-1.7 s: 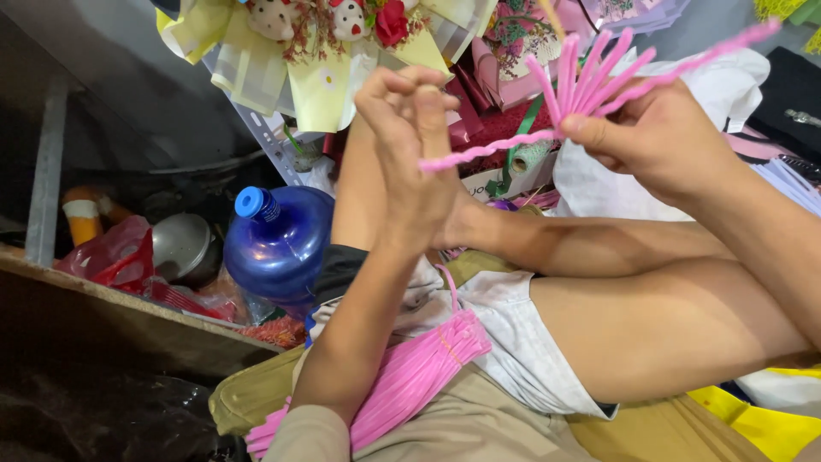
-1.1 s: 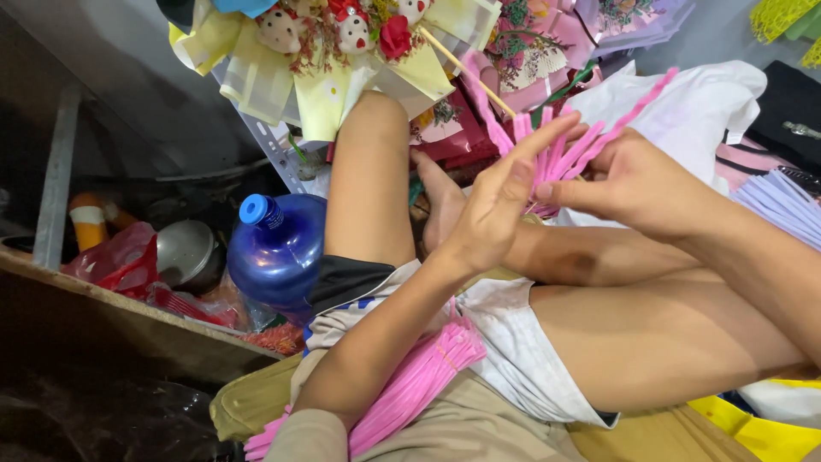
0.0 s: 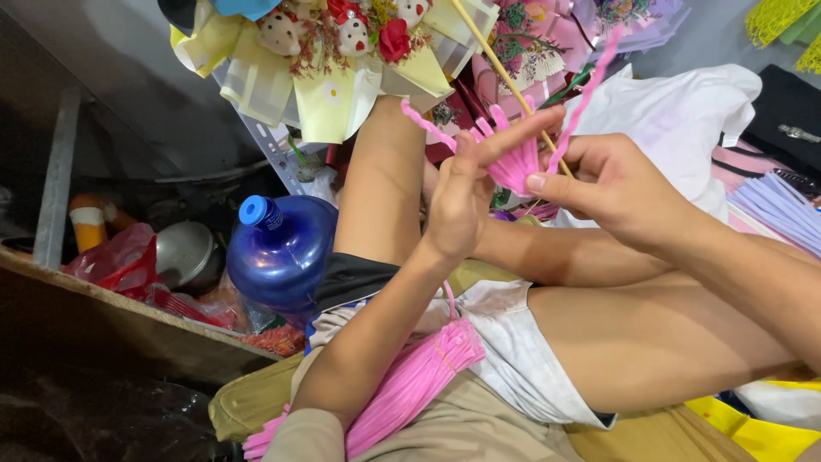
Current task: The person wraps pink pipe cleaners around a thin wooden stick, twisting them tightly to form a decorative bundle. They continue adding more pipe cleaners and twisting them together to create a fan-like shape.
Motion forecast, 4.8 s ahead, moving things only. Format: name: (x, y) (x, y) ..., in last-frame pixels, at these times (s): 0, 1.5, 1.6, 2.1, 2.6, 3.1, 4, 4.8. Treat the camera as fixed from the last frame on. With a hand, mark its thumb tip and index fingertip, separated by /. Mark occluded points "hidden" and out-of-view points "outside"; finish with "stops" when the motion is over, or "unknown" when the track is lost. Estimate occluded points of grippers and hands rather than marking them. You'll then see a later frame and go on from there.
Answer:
pink pipe cleaner petal with twisted ends: (513, 160) (522, 183) (522, 190) (520, 180) (523, 202) (516, 200) (514, 188) (523, 234)
thin wooden stick: (509, 82) (577, 75) (559, 81) (581, 80) (509, 92) (492, 106) (562, 87) (506, 106)
left hand: (467, 134)/(555, 119) (541, 229)/(574, 211) (537, 235)/(575, 218) (543, 221)/(572, 187) (543, 251)/(579, 228) (543, 241)/(571, 230) (530, 205)/(569, 198) (533, 202)/(586, 259)
right hand: (528, 180)/(562, 201) (555, 164)/(558, 165) (549, 170)/(555, 175) (565, 158)/(571, 162) (533, 184)/(535, 180) (535, 199)/(546, 205) (550, 168)/(559, 178) (522, 201)/(517, 185)

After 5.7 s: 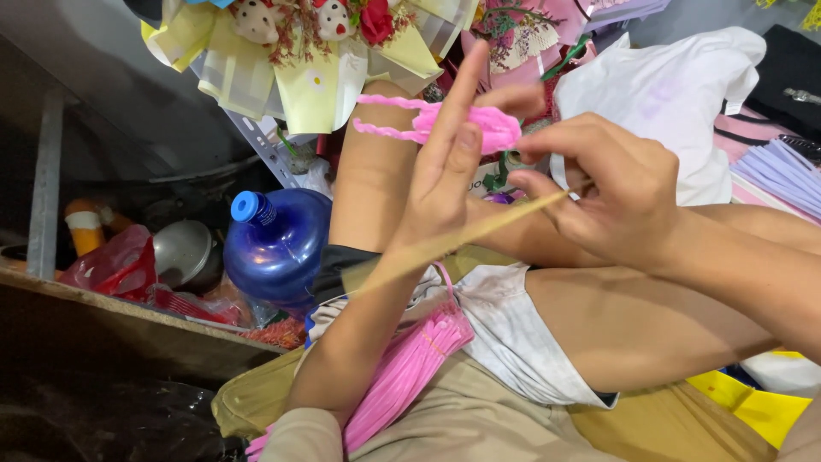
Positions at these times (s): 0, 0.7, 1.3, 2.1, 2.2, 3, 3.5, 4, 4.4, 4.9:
pink pipe cleaner petal with twisted ends: (468, 128) (477, 146) (488, 148) (495, 142) (501, 146) (507, 151) (502, 152) (521, 160) (528, 164) (521, 161)
thin wooden stick: (462, 239) (481, 293) (501, 322) (670, 259) (701, 302) (738, 204) (726, 214) (719, 208) (713, 203) (635, 176)
left hand: (473, 131)/(482, 49) (512, 156)/(534, 152) (521, 162)/(546, 158) (485, 164)/(555, 68) (483, 165)/(561, 70) (488, 176)/(561, 64) (446, 169)/(556, 75) (469, 180)/(592, 92) (425, 122)/(584, 92) (482, 193)/(587, 113)
right hand: (515, 171)/(530, 144) (532, 179)/(556, 184) (568, 181)/(572, 208) (546, 166)/(565, 178) (553, 169)/(570, 186) (558, 176)/(556, 199) (548, 189)/(530, 187) (546, 198)/(542, 201) (545, 190)/(538, 203) (542, 186)/(530, 194)

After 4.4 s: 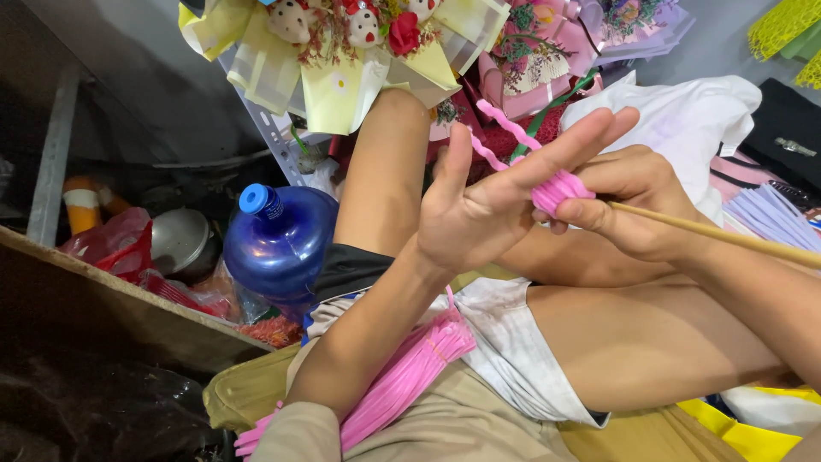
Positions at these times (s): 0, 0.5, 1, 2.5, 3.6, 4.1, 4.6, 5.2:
pink pipe cleaner petal with twisted ends: (549, 182) (543, 179) (543, 184) (553, 189) (538, 224) (554, 238) (544, 218) (551, 190)
thin wooden stick: (718, 234) (646, 203) (660, 240) (716, 271) (724, 125) (733, 208) (736, 170) (745, 155)
left hand: (460, 133)/(609, 120) (513, 203)/(611, 140) (466, 127)/(608, 130) (489, 137)/(606, 118) (546, 245)/(608, 231) (559, 280)/(616, 179) (562, 248)/(594, 132) (529, 164)/(539, 185)
right hand: (562, 208)/(552, 220) (558, 205)/(543, 212) (552, 201)/(545, 219) (560, 210)/(550, 224) (570, 207)/(535, 178) (570, 247)/(576, 241) (561, 206)/(571, 204) (574, 176)/(575, 175)

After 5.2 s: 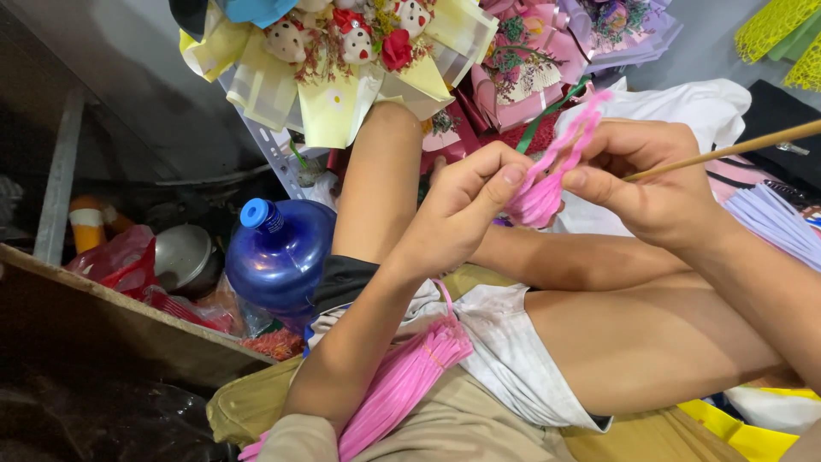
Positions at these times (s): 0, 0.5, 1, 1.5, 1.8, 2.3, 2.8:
pink pipe cleaner petal with twisted ends: (539, 193) (533, 193) (539, 202) (546, 192) (539, 181) (530, 177) (504, 155)
thin wooden stick: (725, 153) (680, 133) (717, 104) (724, 164) (684, 142) (599, 226) (531, 294)
left hand: (515, 168)/(526, 188) (529, 169)/(530, 204) (538, 180)/(544, 212) (549, 194)/(569, 194) (543, 188)/(547, 213) (524, 182)/(517, 192) (497, 162)/(511, 170)
right hand: (561, 178)/(563, 177) (549, 177)/(553, 177) (555, 181)/(550, 174) (561, 179)/(565, 170) (556, 177)/(555, 169) (577, 139)/(596, 159) (557, 177)/(564, 176)

